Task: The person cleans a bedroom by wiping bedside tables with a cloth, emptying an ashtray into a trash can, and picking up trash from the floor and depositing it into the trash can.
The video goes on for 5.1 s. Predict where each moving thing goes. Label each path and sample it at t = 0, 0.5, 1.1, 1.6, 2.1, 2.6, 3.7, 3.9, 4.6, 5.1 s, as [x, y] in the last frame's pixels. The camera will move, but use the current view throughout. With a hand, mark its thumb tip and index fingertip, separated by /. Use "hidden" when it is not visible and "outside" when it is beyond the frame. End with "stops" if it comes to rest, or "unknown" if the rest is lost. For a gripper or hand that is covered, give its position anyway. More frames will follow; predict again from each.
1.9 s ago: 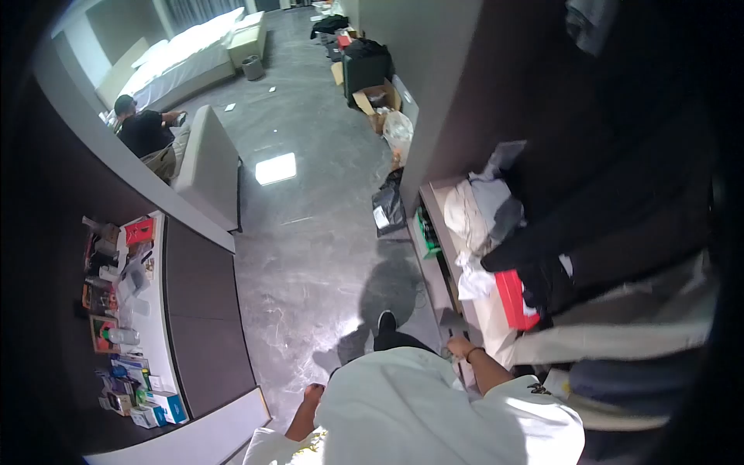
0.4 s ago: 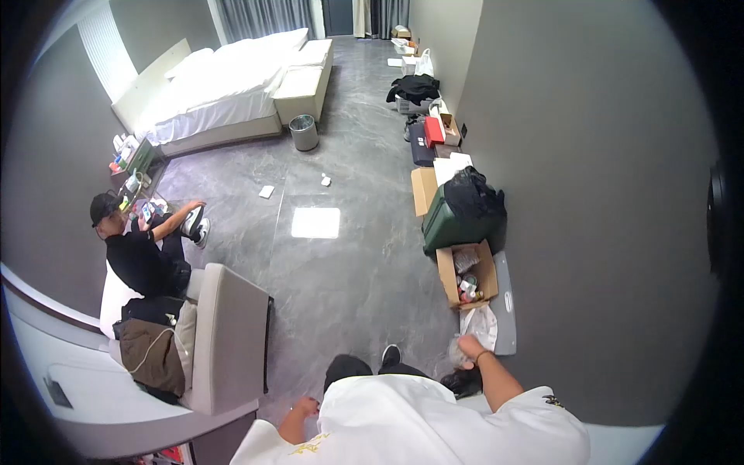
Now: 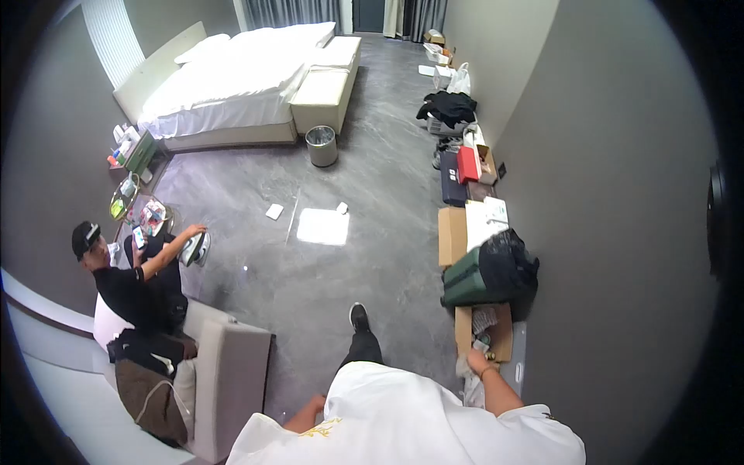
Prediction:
frayed pale gray cloth: [465, 367] [449, 303] [419, 137] [428, 134] [429, 96] [425, 67] [391, 29] [373, 25] [321, 16] [289, 21]
left hand: [331, 395]/[330, 398] [311, 210]/[311, 215] [319, 236]/[320, 243] [323, 101]/[323, 105] [345, 102]/[343, 106] [356, 88]/[355, 90] [360, 43]/[360, 46] [339, 20]/[339, 23] [328, 30]/[330, 31] [264, 23]/[264, 25]
right hand: [469, 349]/[468, 350] [450, 296]/[446, 299] [420, 131]/[417, 133] [428, 130]/[424, 133] [428, 93]/[427, 95] [423, 66]/[422, 68] [388, 29]/[387, 30] [381, 27]/[382, 29] [318, 16]/[317, 17] [308, 25]/[308, 26]

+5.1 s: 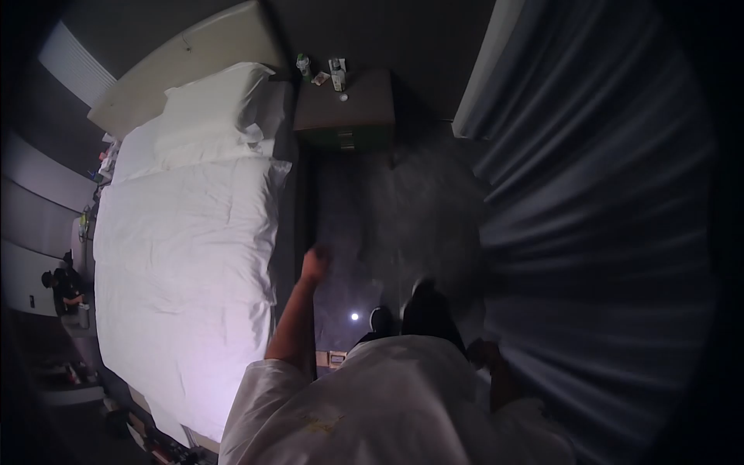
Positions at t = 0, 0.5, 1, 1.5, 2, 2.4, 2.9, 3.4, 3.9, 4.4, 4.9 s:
frayed pale gray cloth: [482, 287] [474, 166] [379, 76] [378, 103] [383, 124] [382, 72] [389, 83] [387, 94] [374, 99] [373, 89] [375, 95]
left hand: [327, 249]/[326, 249] [387, 177]/[388, 169] [326, 130]/[330, 136] [330, 133]/[332, 140] [340, 130]/[337, 138] [342, 132]/[339, 137] [343, 134]/[340, 136] [342, 128]/[338, 133] [331, 137]/[338, 141] [333, 99]/[329, 96] [345, 96]/[338, 90]
right hand: [473, 348]/[472, 346] [469, 163]/[473, 155] [385, 75]/[372, 72] [381, 107]/[367, 104] [387, 129]/[375, 126] [385, 75]/[376, 70] [391, 89]/[383, 83] [386, 98]/[385, 89] [366, 107]/[365, 94] [374, 94]/[372, 82] [375, 99]/[375, 88]

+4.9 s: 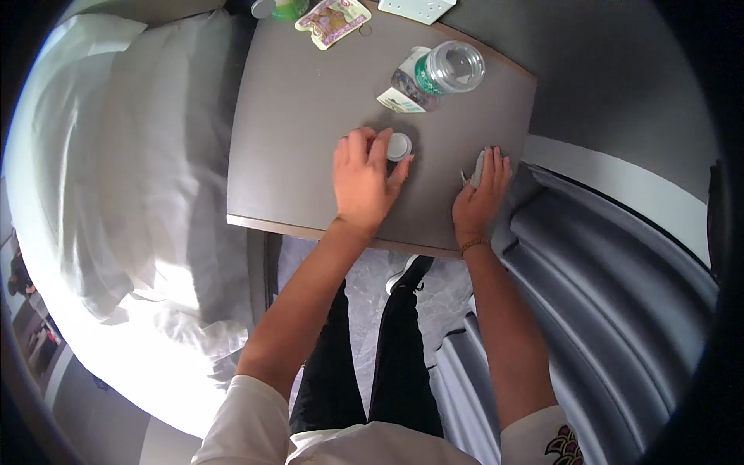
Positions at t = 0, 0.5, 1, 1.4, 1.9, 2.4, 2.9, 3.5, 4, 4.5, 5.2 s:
frayed pale gray cloth: [478, 171] [478, 170] [477, 172] [479, 171] [478, 171] [478, 171] [477, 171] [417, 61] [380, 86] [339, 113] [412, 132]
white bottle cap: [398, 146] [298, 80] [282, 70] stops
open clear plastic bottle with green label: [428, 78] [428, 78] [428, 78] [428, 78] [324, 94] [256, 106] stops
left hand: [402, 155]/[389, 126] [318, 90]/[295, 62] [294, 85]/[267, 53] [437, 118]/[390, 52] [350, 120]/[301, 82] [302, 111]/[260, 91] [274, 190]/[236, 216] [267, 190]/[235, 218] stops
right hand: [473, 180]/[489, 147] [475, 182]/[488, 145] [473, 181]/[489, 147] [474, 182]/[490, 146] [474, 184]/[489, 147] [472, 178]/[489, 146] [474, 181]/[488, 145] [431, 69]/[409, 45] [396, 90]/[368, 78] [346, 111]/[327, 101] [400, 153]/[382, 146]

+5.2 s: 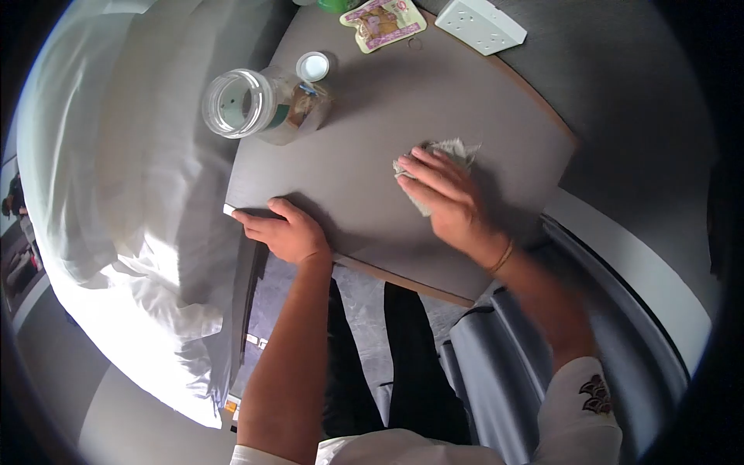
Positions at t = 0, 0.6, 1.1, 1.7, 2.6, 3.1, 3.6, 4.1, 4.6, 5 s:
frayed pale gray cloth: [437, 170] [425, 136] [550, 199] [363, 227] [454, 221] [475, 209] [564, 247] [558, 176] [588, 178] [550, 148]
right hand: [418, 189]/[402, 177] [373, 162]/[373, 128] [543, 211]/[548, 192] [354, 250]/[341, 232] [451, 237]/[451, 224] [476, 239]/[471, 223] [555, 263]/[562, 249] [517, 160]/[526, 136] [580, 186]/[593, 170] [513, 119]/[523, 98]

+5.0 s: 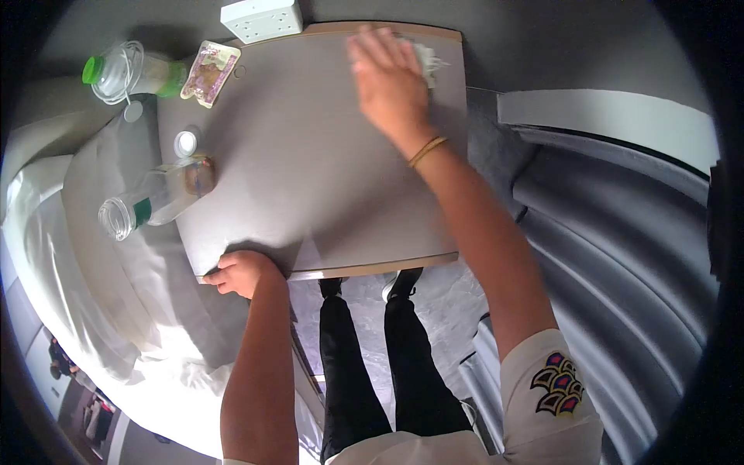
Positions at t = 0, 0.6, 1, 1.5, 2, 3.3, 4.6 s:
frayed pale gray cloth: [416, 60] [493, 111] [297, 224] [478, 160] [197, 248] [196, 244] hidden
left hand: [216, 261]/[202, 276] [216, 262]/[203, 278] [216, 265]/[206, 279] [234, 277]/[212, 274] [300, 355]/[298, 343] [323, 355]/[324, 349] [197, 263]/[184, 239]
right hand: [358, 63]/[354, 39] [482, 112]/[484, 98] [266, 260]/[250, 239] [474, 167]/[473, 147] [185, 270]/[171, 257] [187, 266]/[172, 255] [404, 181]/[391, 150]

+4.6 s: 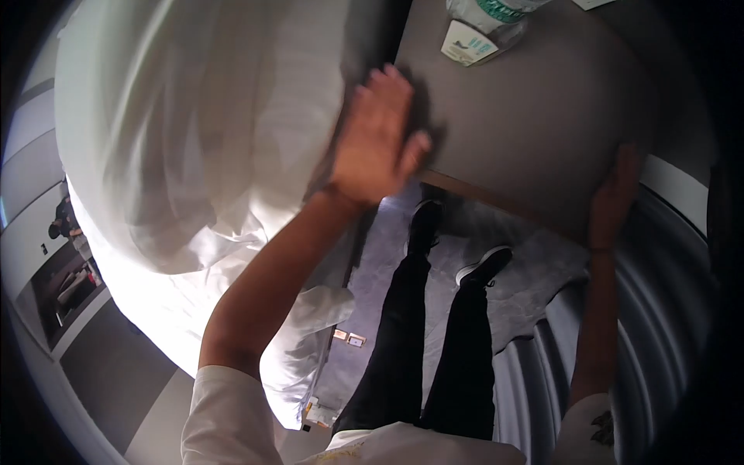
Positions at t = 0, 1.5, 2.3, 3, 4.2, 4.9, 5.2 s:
frayed pale gray cloth: hidden [607, 264] [624, 220] [653, 188] [571, 29] [645, 246] [592, 95]
left hand: [418, 131]/[422, 93] [434, 352]/[438, 346] [446, 334]/[446, 331] [411, 68]/[393, 68] [398, 82]/[385, 95] [398, 87]/[384, 95] [406, 73]/[390, 74]
right hand: [617, 170]/[621, 141] [595, 268]/[605, 250] [624, 219]/[634, 198] [650, 175]/[658, 166] [554, 45]/[545, 13] [648, 238]/[653, 229] [594, 120]/[589, 88]

